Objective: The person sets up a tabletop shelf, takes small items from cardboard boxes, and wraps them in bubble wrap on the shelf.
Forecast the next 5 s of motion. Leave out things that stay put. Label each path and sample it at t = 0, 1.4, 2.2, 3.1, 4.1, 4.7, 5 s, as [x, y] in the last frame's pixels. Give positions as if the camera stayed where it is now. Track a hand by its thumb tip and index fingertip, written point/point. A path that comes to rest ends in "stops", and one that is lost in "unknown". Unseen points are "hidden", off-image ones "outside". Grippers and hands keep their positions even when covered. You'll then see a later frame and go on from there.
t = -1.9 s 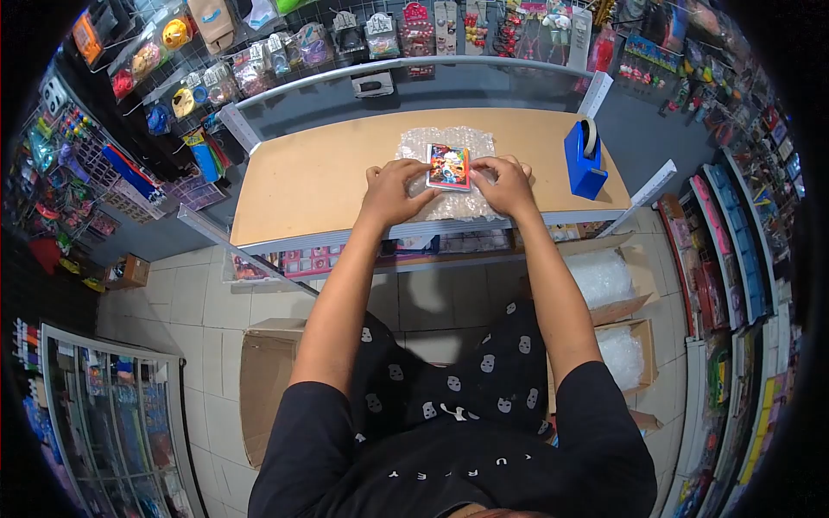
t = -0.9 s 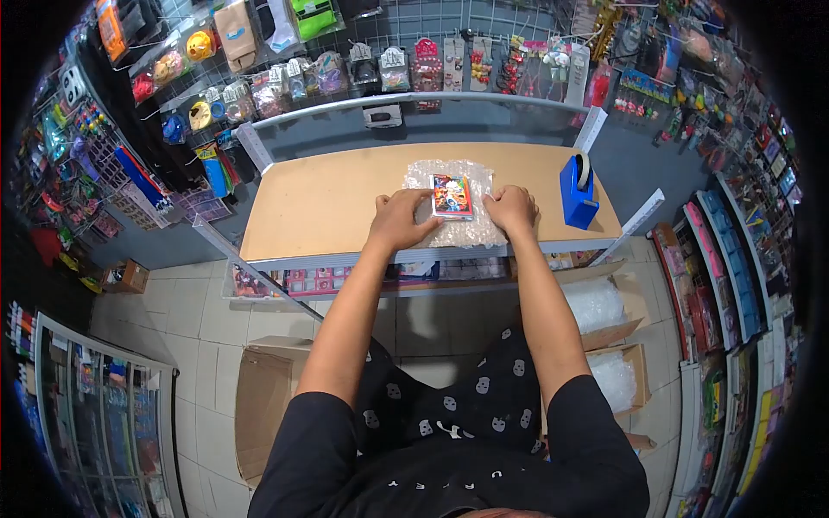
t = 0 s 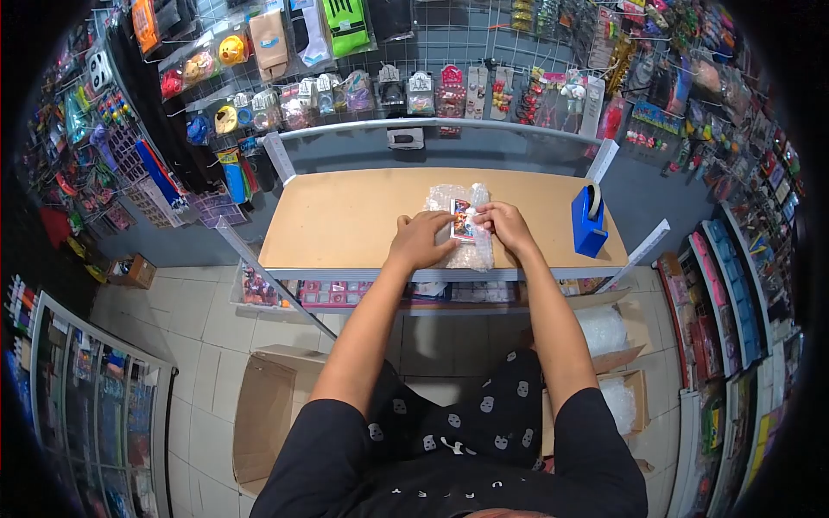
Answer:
stack of colorful cards: hidden [468, 223] [470, 222] [464, 215] [521, 203] [524, 203] [516, 195]
bubble wrap sheet: [459, 227] [459, 229] [461, 227] [455, 224] [440, 144] [460, 230] [465, 222]
right hand: [477, 219]/[476, 211] [465, 242]/[474, 205] [466, 242]/[476, 205] [457, 240]/[454, 222] [540, 212]/[539, 204] [542, 211]/[544, 205] [533, 205]/[534, 196]

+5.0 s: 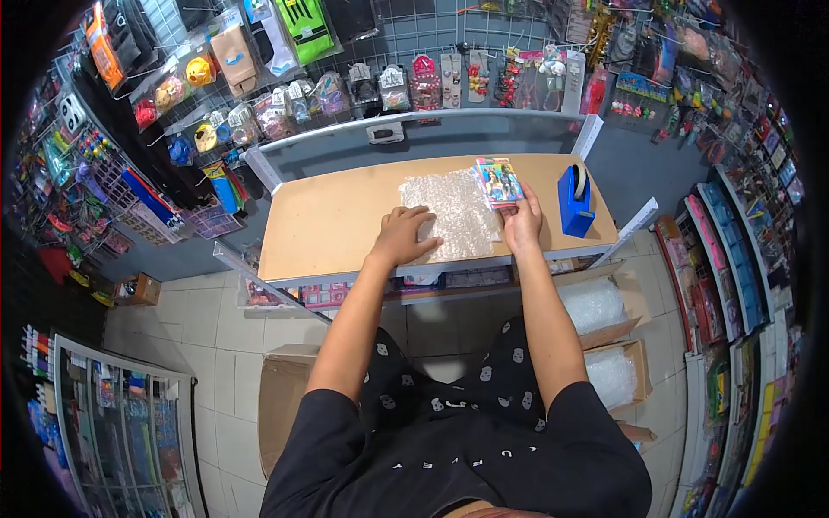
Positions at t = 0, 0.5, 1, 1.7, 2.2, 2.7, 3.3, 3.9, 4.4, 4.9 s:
stack of colorful cards: [499, 183] [449, 208] stops
left hand: [440, 242]/[432, 217] [440, 240]/[427, 208] [438, 242]/[427, 208] [435, 240]/[425, 214] [438, 231]/[421, 195] [445, 236]/[433, 205] [445, 234]/[437, 210] [444, 234]/[438, 210] [445, 235]/[438, 209] [414, 220]/[402, 215]
right hand: [517, 192]/[518, 181] [476, 220]/[478, 207] [465, 232]/[468, 208] [467, 233]/[471, 216] [485, 215]/[494, 208] [472, 204]/[480, 195] [459, 219]/[455, 212] stops

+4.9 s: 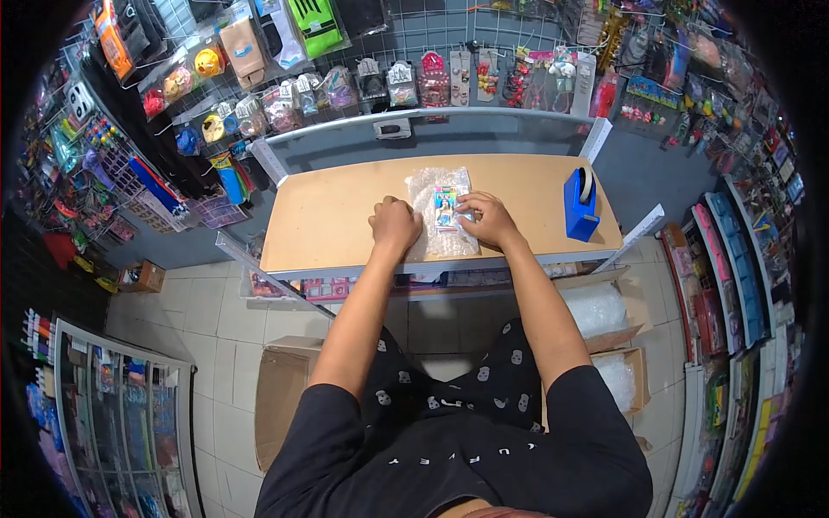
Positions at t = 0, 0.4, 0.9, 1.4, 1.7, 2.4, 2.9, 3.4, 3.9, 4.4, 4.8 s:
left hand: [417, 217]/[405, 212] [436, 200]/[425, 189] [446, 208]/[444, 195] [439, 221]/[447, 192] [447, 229]/[446, 193] [453, 219]/[461, 197] unknown
right hand: [460, 220]/[460, 212] [462, 220]/[462, 213] [462, 221]/[459, 212] [461, 221]/[458, 207] [461, 222]/[459, 214] [461, 224]/[460, 220] [469, 247]/[466, 240] [468, 246]/[467, 240] [470, 245]/[466, 239] [468, 249]/[465, 243] [466, 260]/[462, 241]

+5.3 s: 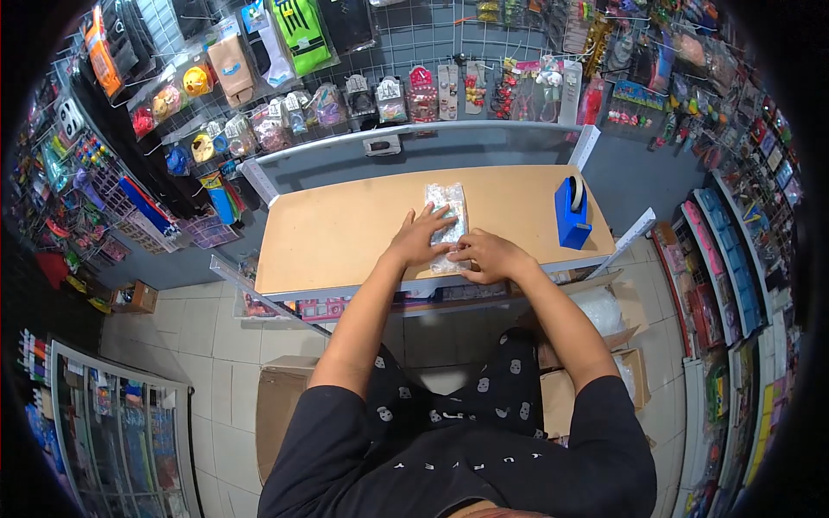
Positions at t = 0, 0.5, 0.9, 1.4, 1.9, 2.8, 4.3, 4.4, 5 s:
left hand: [451, 250]/[455, 221] [454, 260]/[463, 232] [450, 260]/[463, 232] [447, 253]/[459, 233] [446, 258]/[440, 238] [444, 242]/[441, 241] [437, 237]/[431, 227] [437, 234]/[431, 223] [444, 232]/[432, 217]
right hand: [464, 276]/[451, 260] [467, 286]/[455, 272] [457, 266]/[452, 257] [452, 247]/[455, 243] [452, 237]/[456, 236] [462, 242]/[460, 241] [475, 224]/[472, 211] [475, 235]/[471, 221] [471, 243]/[466, 230]

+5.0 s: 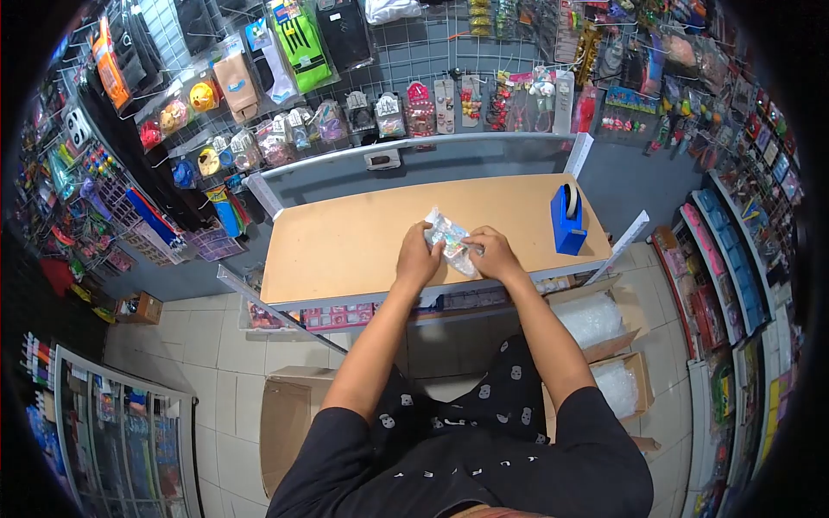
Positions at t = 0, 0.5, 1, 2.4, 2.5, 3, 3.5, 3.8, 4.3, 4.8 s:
left hand: [443, 242]/[430, 228] [437, 253]/[436, 247] [441, 259]/[449, 245] [441, 270]/[441, 267] [443, 273]/[437, 272] [445, 267]/[439, 271] [443, 261]/[442, 259] [441, 259]/[443, 245] [441, 259]/[446, 253] [443, 261]/[447, 255]
right hand: [469, 252]/[464, 240] [458, 272]/[452, 264] [455, 283]/[451, 270] [440, 267]/[443, 257] [440, 266]/[444, 256] [458, 265]/[463, 258] [458, 259]/[466, 259] [459, 259]/[466, 258] [459, 255]/[458, 250] [470, 254]/[473, 241]

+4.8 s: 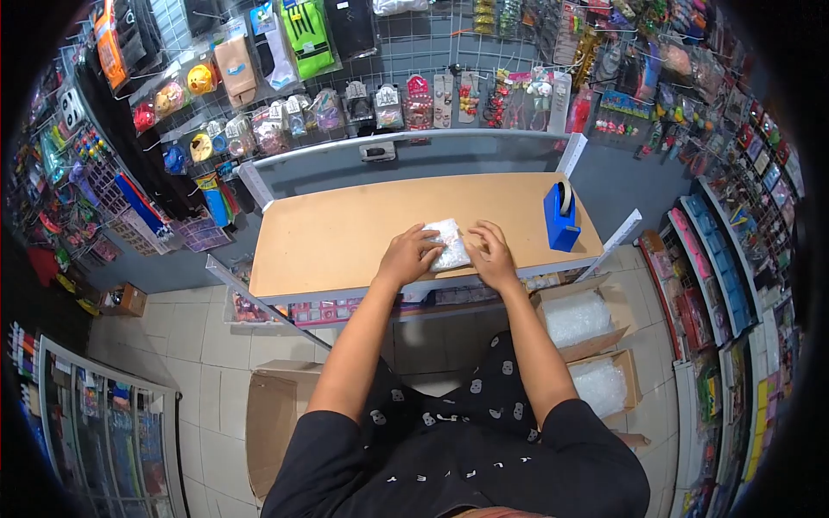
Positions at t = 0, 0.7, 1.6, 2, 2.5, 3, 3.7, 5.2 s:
strip of clear tape: hidden hidden hidden [572, 218] [572, 236] [572, 233] [572, 235] [453, 241]
right hand: [466, 246]/[469, 232] [572, 220]/[573, 223] [573, 222]/[567, 225] [580, 218]/[576, 222] [577, 249]/[570, 255] [571, 236]/[570, 257] [570, 237]/[575, 255] [461, 259]/[456, 237]

